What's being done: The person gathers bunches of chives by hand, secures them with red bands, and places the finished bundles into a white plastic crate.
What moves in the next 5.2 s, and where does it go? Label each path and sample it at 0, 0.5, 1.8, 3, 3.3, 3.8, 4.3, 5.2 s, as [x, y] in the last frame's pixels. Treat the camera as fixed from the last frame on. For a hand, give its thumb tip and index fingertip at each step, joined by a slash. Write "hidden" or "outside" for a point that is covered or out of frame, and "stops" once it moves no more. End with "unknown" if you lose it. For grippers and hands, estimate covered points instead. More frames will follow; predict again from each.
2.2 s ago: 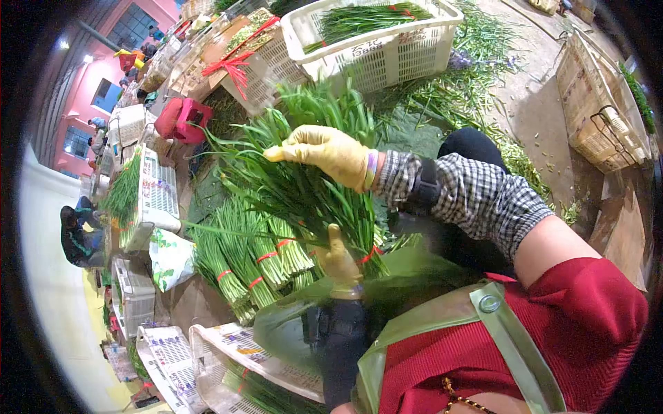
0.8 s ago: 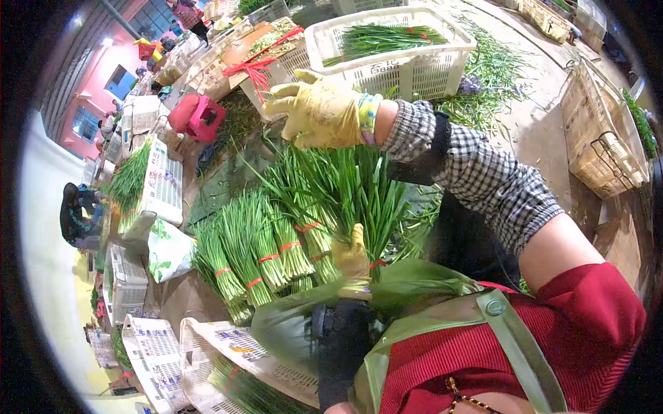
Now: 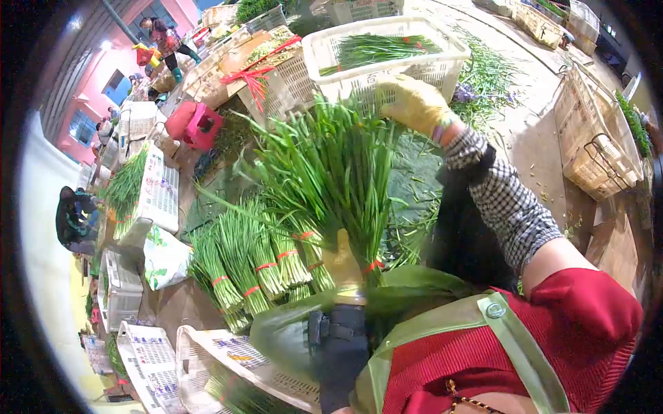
chive bundle with red band: [337, 186] [318, 189] [325, 190] [320, 184] [319, 185] [313, 175] [296, 196] [301, 202]
left hand: [343, 230]/[334, 225] [332, 233]/[320, 233] [337, 236]/[324, 224] [333, 234]/[322, 225] [330, 235]/[324, 229] [334, 232]/[328, 223] [321, 232]/[309, 225] [324, 237]/[317, 231]
right hand: [386, 102]/[382, 83] [339, 157]/[328, 137] [329, 129]/[326, 126] [343, 125]/[350, 121] [381, 80]/[381, 87] [332, 205]/[345, 153] [331, 212]/[322, 194] [334, 186]/[316, 171]

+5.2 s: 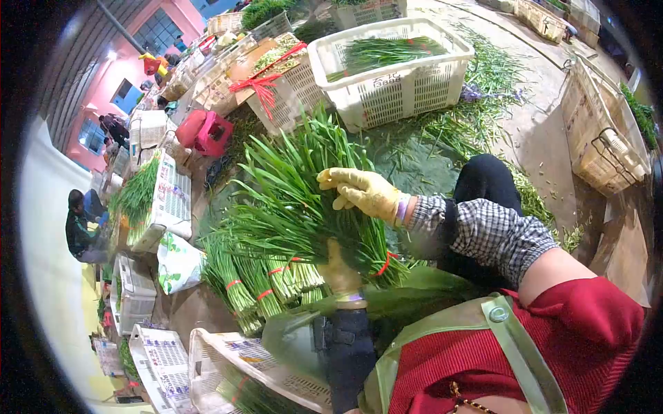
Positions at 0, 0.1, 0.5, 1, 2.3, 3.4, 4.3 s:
chive bundle with red band: [311, 207] [311, 207] [313, 205] [326, 203] [338, 205] stops
left hand: [334, 241]/[327, 235] [332, 246]/[330, 237] [348, 241]/[330, 234] [354, 248]/[335, 238] [365, 254]/[350, 237] [358, 241]/[348, 236] [356, 240]/[347, 231]
right hand: [341, 191]/[323, 177] [341, 192]/[324, 178] [325, 216]/[330, 197] [371, 108]/[364, 98] [323, 205]/[329, 196] [325, 194]/[328, 189] [330, 184]/[336, 194]

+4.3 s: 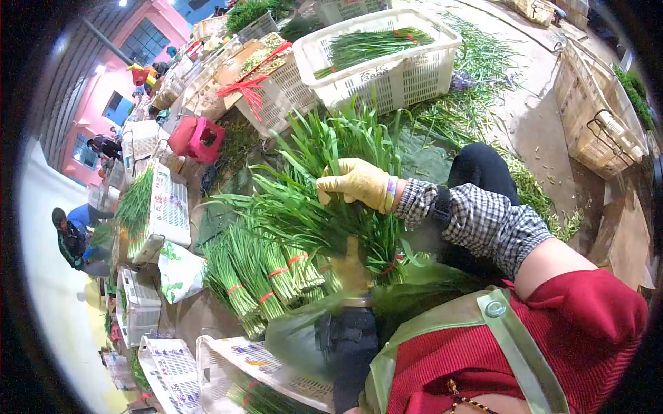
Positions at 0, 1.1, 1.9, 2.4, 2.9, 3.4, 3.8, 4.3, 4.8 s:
chive bundle with red band: [331, 207] [330, 203] [335, 207] [347, 196] [342, 193] [349, 197] [351, 198] [311, 197] [298, 203]
left hand: [351, 239]/[341, 231] [348, 234]/[341, 230] [355, 233]/[343, 230] [359, 234]/[350, 231] [361, 234]/[355, 236] [368, 238]/[357, 229] [367, 238]/[359, 226] [332, 240]/[317, 238] [344, 241]/[326, 231]
right hand: [318, 186]/[325, 196] [319, 155]/[310, 128] [299, 177]/[293, 180] [329, 123]/[332, 106] [342, 96]/[332, 101] [290, 159]/[289, 149] [298, 149]/[299, 161] [394, 118]/[392, 94] [328, 218]/[318, 196]

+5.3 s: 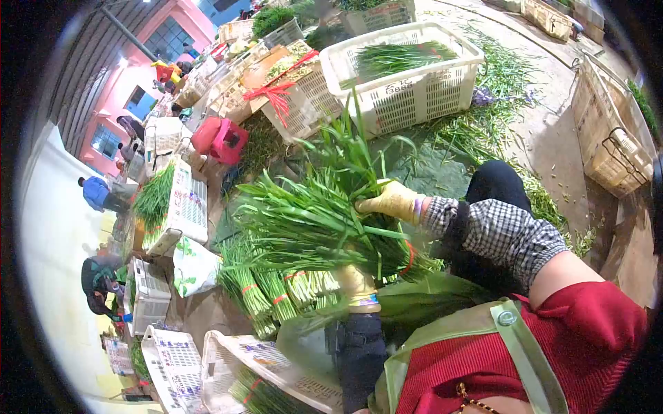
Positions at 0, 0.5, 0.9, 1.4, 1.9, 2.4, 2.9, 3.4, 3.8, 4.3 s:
chive bundle with red band: [329, 217] [333, 215] [335, 211] [318, 239] [342, 223] [318, 211] [316, 210] [332, 208] stops
left hand: [343, 248]/[342, 236] [350, 246]/[345, 236] [348, 244]/[345, 238] [311, 259]/[321, 244] [318, 249]/[327, 234] [319, 244]/[333, 225] [342, 243]/[346, 233] [338, 247]/[343, 246] [338, 247]/[344, 241] [336, 246]/[357, 230]
right hand: [357, 210]/[352, 200] [358, 213]/[353, 198] [362, 203]/[357, 199] [386, 185]/[391, 175] [383, 258]/[374, 217] [372, 231]/[359, 232] [347, 244]/[350, 193] [357, 214]/[354, 212] [360, 210]/[358, 213] [352, 234]/[359, 184]

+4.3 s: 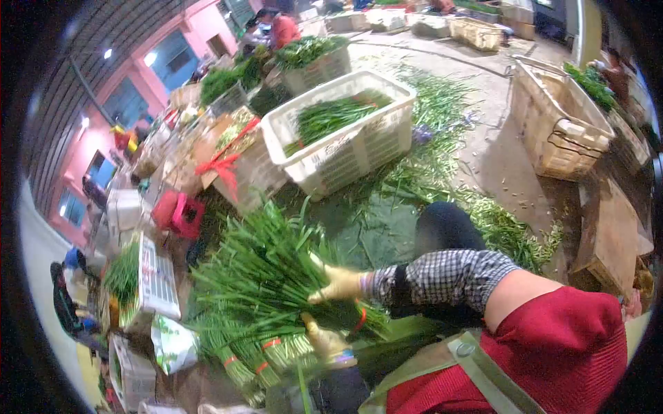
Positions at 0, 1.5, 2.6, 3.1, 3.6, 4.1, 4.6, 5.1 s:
chive bundle with red band: [285, 279] [299, 260] [260, 323] [237, 375] [226, 386] [170, 398] outside hidden
left hand: [300, 313]/[318, 294] [315, 308]/[289, 301] [255, 335]/[239, 329] [210, 388]/[202, 375] [206, 390]/[190, 371] [199, 394]/[173, 383] outside unknown
right hand: [311, 302]/[310, 252] [310, 258]/[312, 258] [317, 338]/[299, 331] [246, 358]/[232, 341] [265, 387]/[223, 346] [164, 408]/[140, 380] outside outside

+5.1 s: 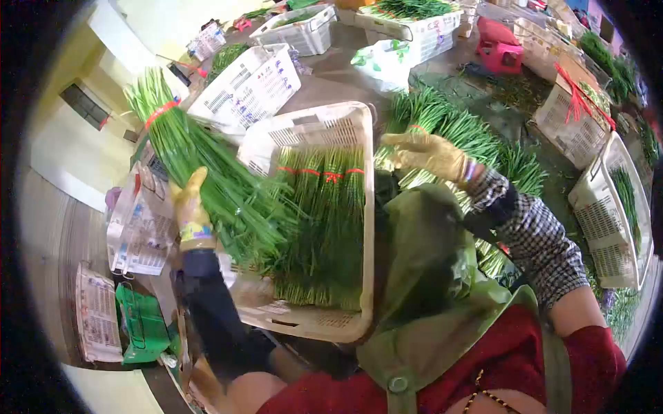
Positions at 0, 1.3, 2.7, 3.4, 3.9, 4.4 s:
chive bundle with red band: [207, 181] [301, 187] [238, 164] [266, 202] [267, 194] [277, 202]
left hand: [207, 164]/[191, 153] [290, 208]/[284, 171] [301, 192]/[284, 191] [295, 192]/[283, 192] [281, 170]/[257, 163] [285, 180]/[269, 172]
right hand: [401, 159]/[388, 137] [323, 162]/[290, 149] [263, 122]/[237, 126] [337, 162]/[331, 153] [336, 158]/[332, 153] [336, 157]/[333, 152]

